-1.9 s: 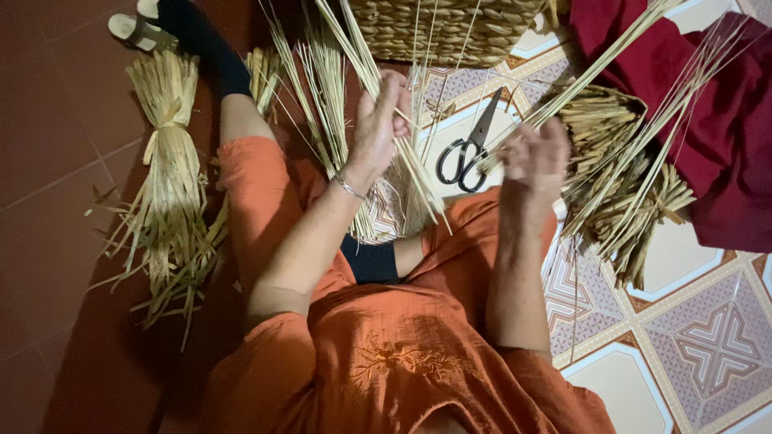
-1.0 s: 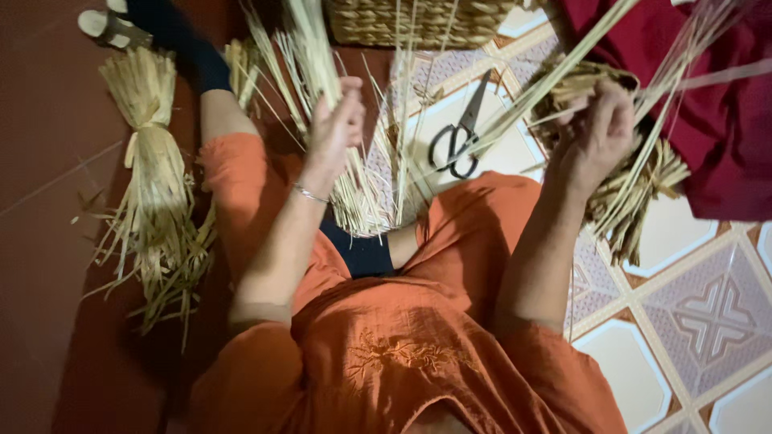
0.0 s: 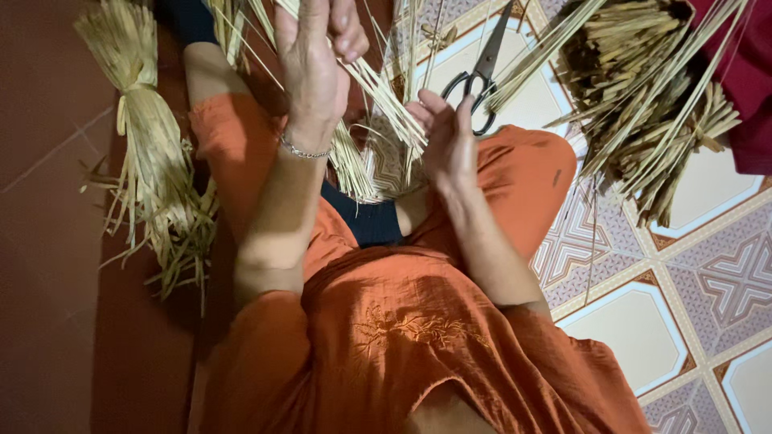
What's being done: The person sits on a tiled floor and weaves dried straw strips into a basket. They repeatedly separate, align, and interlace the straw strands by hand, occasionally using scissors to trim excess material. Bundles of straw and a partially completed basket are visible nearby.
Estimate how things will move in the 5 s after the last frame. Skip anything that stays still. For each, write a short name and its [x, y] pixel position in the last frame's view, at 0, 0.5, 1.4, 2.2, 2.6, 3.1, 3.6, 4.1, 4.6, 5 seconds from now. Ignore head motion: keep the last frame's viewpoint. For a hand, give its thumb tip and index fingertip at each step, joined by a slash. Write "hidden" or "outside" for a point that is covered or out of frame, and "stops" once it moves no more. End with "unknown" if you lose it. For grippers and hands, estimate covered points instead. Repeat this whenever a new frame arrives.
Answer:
black-handled scissors: [480, 80] [480, 80] [480, 80] [480, 80] [480, 80] [480, 80] [489, 74] [571, 58] [593, 67] outside
small bunch of thin straw strips: [350, 63] [377, 69] outside outside [435, 11] [404, 14] outside outside outside outside
long bunch of trimmed straw strips: [549, 46] [549, 46] [549, 46] outside [661, 19] outside hidden hidden hidden hidden
left hand: outside/[340, 7] [382, 39]/[401, 29] outside [368, 31]/[378, 16] [370, 81]/[379, 74] [358, 84]/[364, 76] [348, 84]/[349, 72] [312, 79]/[312, 69] [293, 88]/[294, 77] [301, 102]/[297, 83]
right hand: [475, 93]/[421, 92] [459, 96]/[412, 84] [393, 141]/[382, 152] [496, 73]/[490, 78] [503, 86]/[506, 82] [513, 73]/[525, 72] [469, 105]/[493, 89] [538, 66]/[566, 41] [560, 90]/[599, 40] outside

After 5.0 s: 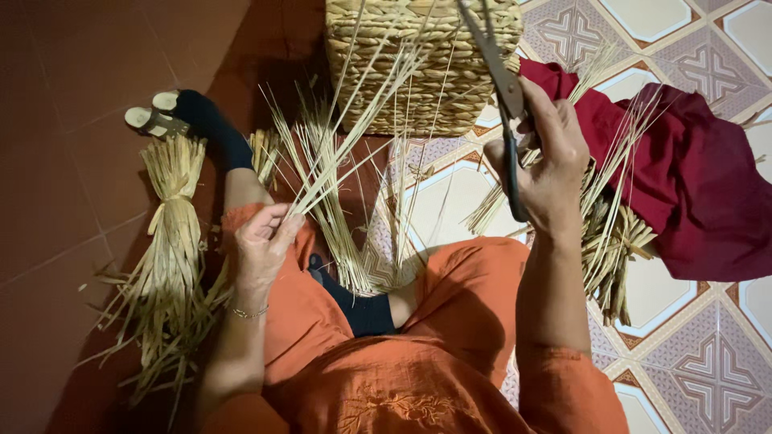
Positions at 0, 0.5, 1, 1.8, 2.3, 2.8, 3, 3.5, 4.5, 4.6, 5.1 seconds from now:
black-handled scissors: [508, 99] [496, 102] [528, 101] [502, 109] [524, 107] [487, 134] [468, 148] [476, 146] [424, 217] [425, 219] [427, 209]
small bunch of thin straw strips: [344, 145] [345, 144] [338, 141] [332, 138] [309, 128] [309, 125] [310, 126] [321, 133] [316, 119] [347, 117] [490, 172]
left hand: [297, 219]/[296, 206] [299, 219]/[299, 208] [295, 218]/[292, 207] [287, 215]/[284, 204] [275, 213]/[272, 205] [276, 209]/[289, 208] [280, 207]/[294, 208] [283, 212]/[299, 216] [334, 144]/[347, 143] [357, 143]/[371, 141] [507, 159]/[514, 151]
right hand: [489, 140]/[525, 86] [480, 125]/[504, 75] [507, 131]/[528, 73] [478, 140]/[509, 83] [510, 132]/[515, 91] [492, 173]/[492, 127] [473, 187]/[469, 139] [487, 176]/[466, 146] [421, 233]/[428, 226] [421, 230]/[429, 229] [448, 228]/[444, 226]

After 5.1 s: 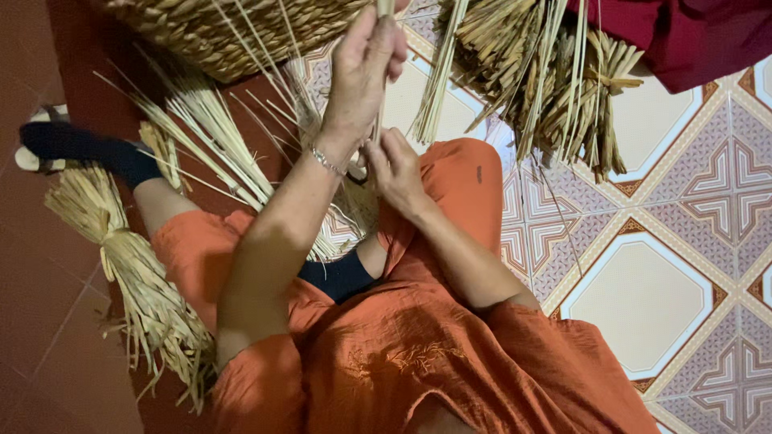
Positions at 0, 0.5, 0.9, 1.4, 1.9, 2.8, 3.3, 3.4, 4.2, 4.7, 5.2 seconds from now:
small bunch of thin straw strips: [384, 48] [418, 78] [405, 80] [430, 60] hidden hidden hidden hidden hidden hidden hidden
long bunch of trimmed straw strips: [440, 66] [440, 66] [440, 66] [440, 66] [452, 22] [423, 13] stops
thick bunch of pale straw strips: [229, 151] [229, 151] [229, 151] [229, 151] [229, 151] [229, 151] [229, 151] [237, 185] [202, 211] [146, 217] [133, 245]
bunch of fine straw strands: hidden hidden hidden [312, 110] [310, 116] [307, 125] [308, 127] [306, 126] [315, 124] [264, 113] [312, 51]
left hand: [391, 23]/[400, 4] [401, 110]/[405, 105] [397, 108]/[404, 102] [419, 96]/[415, 82] [421, 96]/[419, 77] [236, 186]/[237, 189] [247, 173]/[199, 188] [228, 183]/[209, 196] [232, 196]/[220, 189] [272, 197]/[259, 186] [238, 177]/[214, 167]
right hand: [369, 142]/[365, 141] [407, 90]/[411, 98] [438, 62]/[439, 66] [450, 72]/[454, 74] [451, 69]/[460, 71] [307, 146]/[304, 131] [294, 146]/[294, 122] [293, 146]/[292, 123] [305, 141]/[300, 125] [263, 182]/[256, 162] [308, 113]/[298, 110]

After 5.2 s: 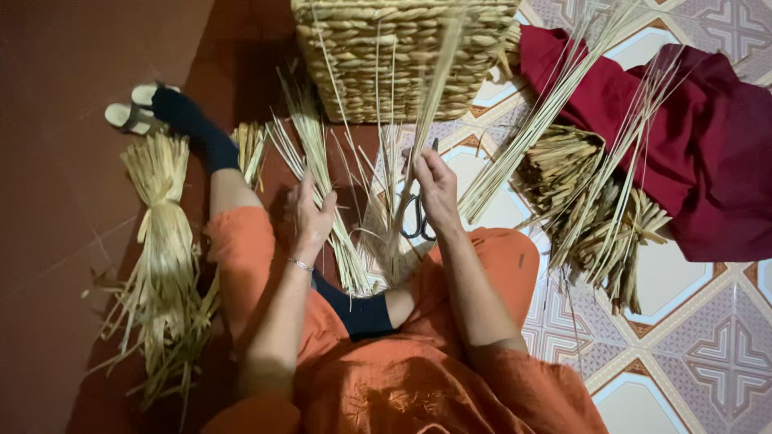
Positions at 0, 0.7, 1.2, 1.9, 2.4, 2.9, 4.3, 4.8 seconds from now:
thick bunch of pale straw strips: [321, 181] [321, 181] [321, 181] [321, 181] [321, 181] [321, 181] [319, 207] [306, 211]
bunch of fine straw strands: [427, 121] [394, 138] [417, 140] [423, 140] [399, 145] [397, 159] [401, 180] [399, 176]
left hand: [330, 187]/[316, 172] [373, 13]/[378, 13] unknown
right hand: [417, 161]/[408, 156] [398, 190]/[392, 186] [412, 178]/[404, 180] [418, 170]/[412, 172] [402, 163]/[411, 144] [404, 197]/[400, 192] [398, 205]/[412, 193] [398, 198]/[412, 191]

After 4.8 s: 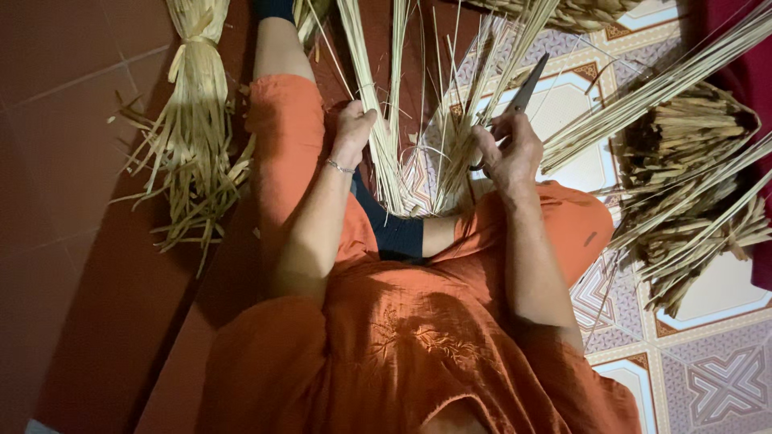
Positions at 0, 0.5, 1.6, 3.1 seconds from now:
thick bunch of pale straw strips: [372, 108] [388, 102] [492, 121] [625, 103]
bunch of fine straw strands: [492, 102] [502, 87] hidden hidden
left hand: [375, 112]/[377, 112] [398, 120]/[393, 117] [368, 114]/[370, 105] [471, 136]/[462, 97]
right hand: [480, 129]/[499, 126] [412, 139]/[422, 114] [480, 119]/[476, 114] [539, 113]/[530, 97]

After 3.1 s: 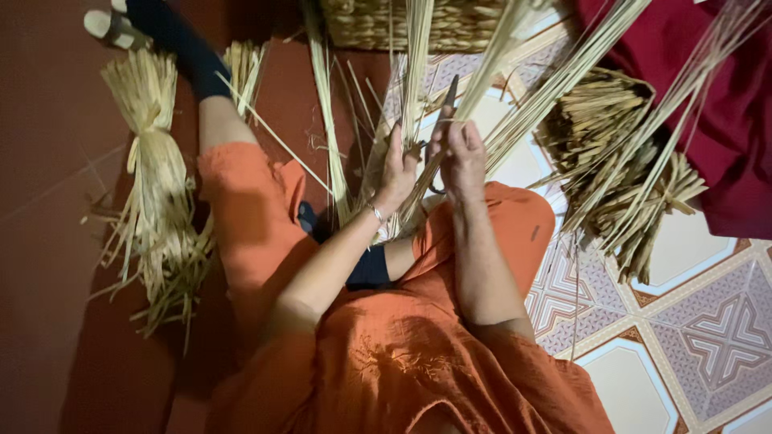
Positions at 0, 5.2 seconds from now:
thick bunch of pale straw strips: [468, 106] [421, 90]
right hand: [454, 124]/[444, 113] [318, 159]/[324, 93]

